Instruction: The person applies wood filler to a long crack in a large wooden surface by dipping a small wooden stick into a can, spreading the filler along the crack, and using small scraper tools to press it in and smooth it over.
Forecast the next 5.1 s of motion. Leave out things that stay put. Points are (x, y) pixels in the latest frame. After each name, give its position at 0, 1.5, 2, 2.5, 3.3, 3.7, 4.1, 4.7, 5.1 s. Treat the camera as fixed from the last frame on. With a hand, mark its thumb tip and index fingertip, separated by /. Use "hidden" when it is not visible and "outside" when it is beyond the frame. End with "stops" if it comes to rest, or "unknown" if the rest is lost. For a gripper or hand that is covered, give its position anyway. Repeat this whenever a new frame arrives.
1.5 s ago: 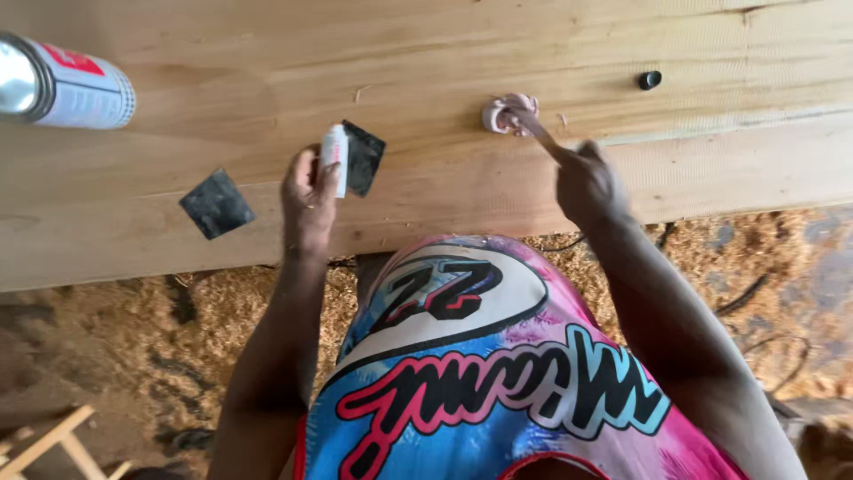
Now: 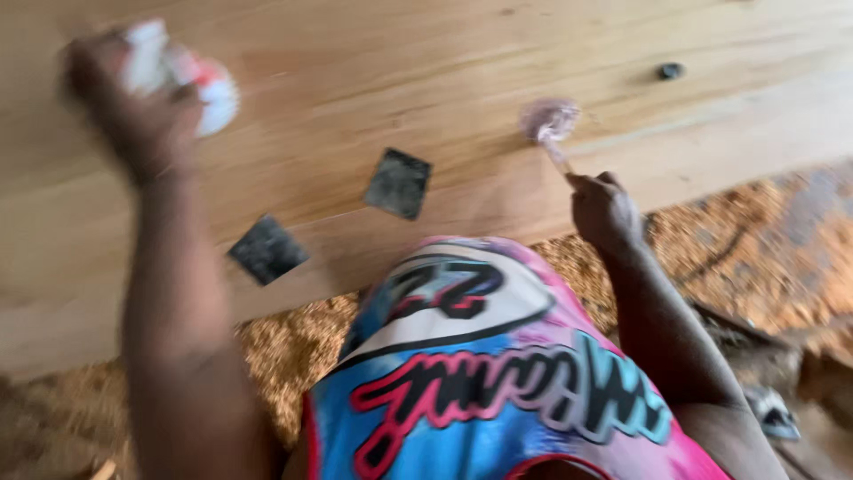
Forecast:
small white hardener tube: (144, 56) (74, 64) stops
flat wooden mixing stick: (566, 169) (563, 139) (543, 157) (544, 179) (560, 133) (572, 141) (539, 162) (569, 148) (564, 171)
square metal scraper: (399, 184) (330, 197) (326, 243) (328, 248) (339, 244) (346, 248) (329, 190) (300, 217) (307, 201)
left hand: (178, 93)/(117, 58) (346, 204)/(320, 164) (331, 210)/(303, 178) (343, 253)/(317, 217) (344, 273)/(346, 231) (344, 276)/(344, 238) (334, 194)/(313, 174) (311, 196)/(264, 144) (301, 203)/(260, 172)
right hand: (589, 176)/(580, 165) (585, 178)/(578, 174) (556, 183)/(558, 191) (558, 183)/(544, 178) (571, 156)/(556, 144) (582, 168)/(588, 167) (555, 166)/(542, 155) (579, 171)/(575, 169) (573, 176)/(564, 175)

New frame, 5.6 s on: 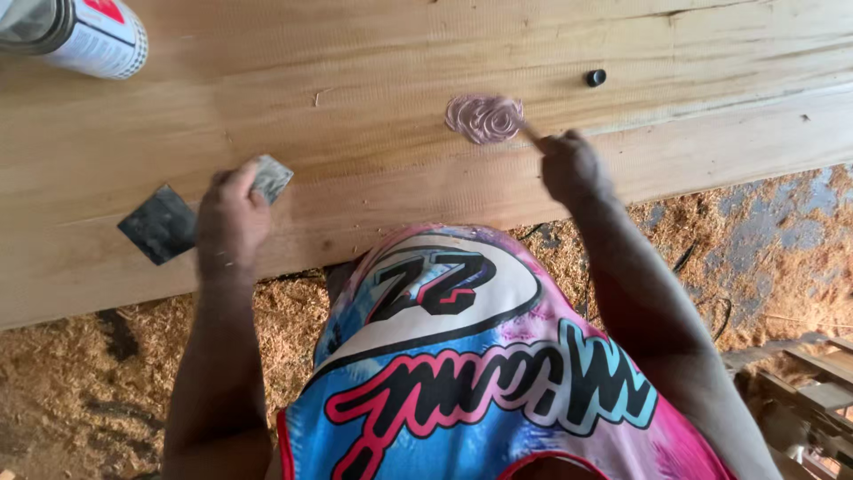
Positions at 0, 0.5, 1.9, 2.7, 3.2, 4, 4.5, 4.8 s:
flat wooden mixing stick: (536, 137) (517, 168) (535, 146) (526, 166) (515, 156) (504, 131) (493, 135) (526, 142)
square metal scraper: (267, 180) (312, 187) (373, 120) (333, 166) (338, 174) (335, 182) stops
left hand: (256, 192)/(248, 159) (301, 198)/(276, 176) (397, 127)/(400, 106) (321, 175)/(312, 158) (327, 179)/(319, 162) (319, 190)/(312, 174) stops
right hand: (563, 173)/(568, 176) (536, 174)/(526, 170) (559, 172)/(552, 164) (533, 178)/(534, 161) (540, 171)/(532, 169) (522, 152)/(504, 134) (513, 149)/(519, 149) (553, 162)/(564, 168)

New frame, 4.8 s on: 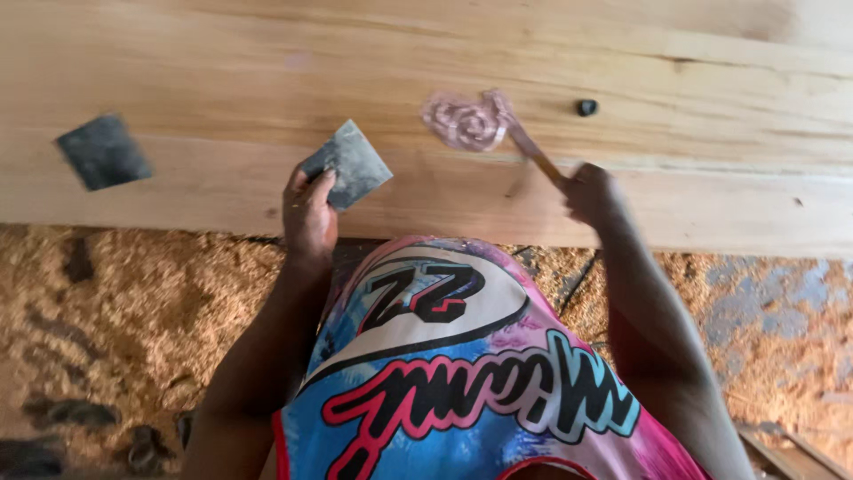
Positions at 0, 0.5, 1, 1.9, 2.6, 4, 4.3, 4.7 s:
flat wooden mixing stick: (540, 159) (257, 70) hidden hidden hidden outside stops
square metal scraper: (348, 165) (323, 176) (202, 205) (173, 177) (361, 109) (463, 127) (454, 121) (441, 124)
dark square metal scraper: (103, 152) (103, 152) (103, 152) (349, 111) (621, 128) (557, 120) (596, 105) (593, 90)
left hand: (328, 173)/(325, 157) (309, 182)/(306, 167) (189, 232)/(179, 212) (157, 201)/(147, 183) (339, 125)/(336, 97) (437, 117)/(447, 101) (430, 115)/(441, 95) (425, 121)/(432, 98)
right hand: (563, 182)/(572, 190) (429, 88)/(427, 59) unknown

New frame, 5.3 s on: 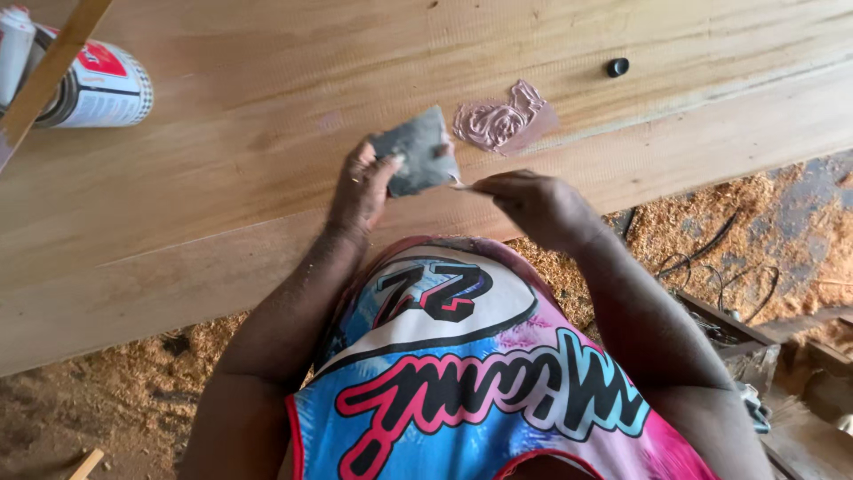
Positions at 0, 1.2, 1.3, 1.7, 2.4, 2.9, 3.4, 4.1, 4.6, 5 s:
square metal scraper: (414, 152) (425, 139) (431, 138) (428, 129) (412, 87) (461, 140) (407, 117) (407, 149) (424, 121) (420, 100)
dark square metal scraper: (485, 192) (518, 146) (489, 154) (509, 154) (520, 146) (494, 144) (592, 90) (503, 132) (466, 156) (536, 147)
left hand: (399, 160)/(401, 138) (408, 136)/(410, 116) (414, 138)/(417, 117) (410, 126)/(414, 101) (397, 99)/(388, 68) (452, 158)/(459, 132) (394, 139)/(392, 115) (396, 146)/(399, 121) (408, 115)/(415, 101) (391, 106)/(397, 88)
right hand: (496, 198)/(481, 180) (518, 169)/(509, 143) (502, 180)/(492, 157) (518, 165)/(506, 147) (534, 148)/(513, 133) (513, 139)/(495, 129) (596, 123)/(574, 72) (512, 149)/(494, 128) (489, 168)/(464, 151) (553, 153)/(531, 123)

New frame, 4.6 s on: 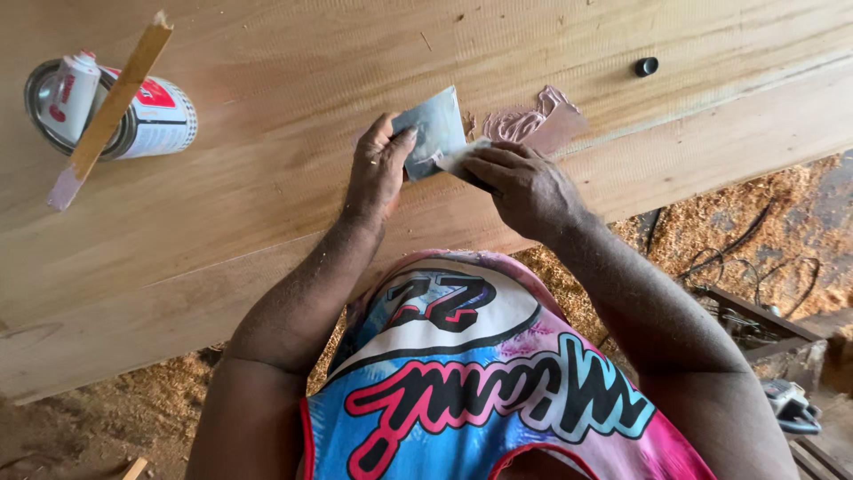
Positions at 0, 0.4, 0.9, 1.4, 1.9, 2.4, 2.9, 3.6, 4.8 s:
square metal scraper: (428, 132) (423, 113) (370, 136) (344, 183) (441, 143) (435, 146) (403, 125) (392, 119) (411, 113)
dark square metal scraper: (469, 164) (540, 152) (545, 138) (504, 146) (510, 119) (541, 126) (529, 79) (541, 62) (604, 89)
left hand: (413, 128)/(419, 114) (396, 120)/(401, 102) (340, 150)/(339, 139) (324, 199)/(323, 185) (418, 146)/(424, 137) (405, 150)/(411, 139) (368, 143)/(371, 125) (363, 140)/(363, 126) (392, 137)/(390, 118)
right hand: (492, 175)/(467, 160) (557, 157)/(535, 129) (551, 141)/(543, 126) (525, 138)/(499, 128) (532, 107)/(496, 100) (558, 113)/(538, 101) (543, 90)/(524, 76) (554, 81)/(530, 76) (617, 107)/(587, 99)

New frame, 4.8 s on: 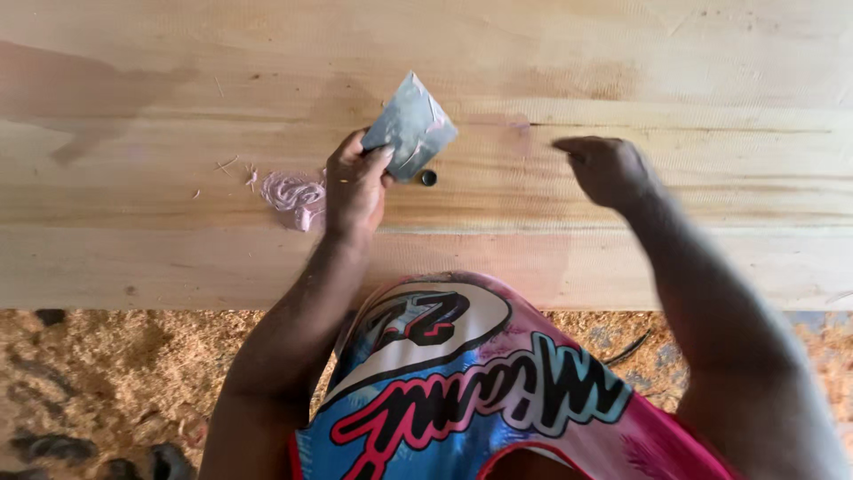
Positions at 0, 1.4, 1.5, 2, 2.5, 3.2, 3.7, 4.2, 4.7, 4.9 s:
square metal scraper: (409, 127) (473, 168) (463, 175) (433, 146) (370, 117) (376, 129) (372, 129) (394, 140) (401, 130) (402, 147)
dark square metal scraper: (568, 144) (508, 170) (509, 170) (576, 112) (495, 110) (536, 87) (483, 116) (549, 123) (572, 117) (577, 138)
left hand: (386, 144)/(387, 127) (460, 190)/(471, 161) (460, 191)/(471, 163) (418, 164)/(427, 140) (346, 144)/(348, 130) (362, 153)/(365, 141) (360, 156)/(362, 141) (375, 155)/(375, 130) (381, 155)/(384, 134) (382, 157)/(385, 134)
right hand: (577, 160)/(553, 150) (528, 166)/(509, 159) (530, 165)/(511, 162) (599, 133)/(578, 98) (499, 119)/(484, 108) (550, 97)/(519, 81) (502, 131)/(480, 120) (544, 126)/(527, 113) (577, 145)/(553, 123) (572, 137)/(552, 119)

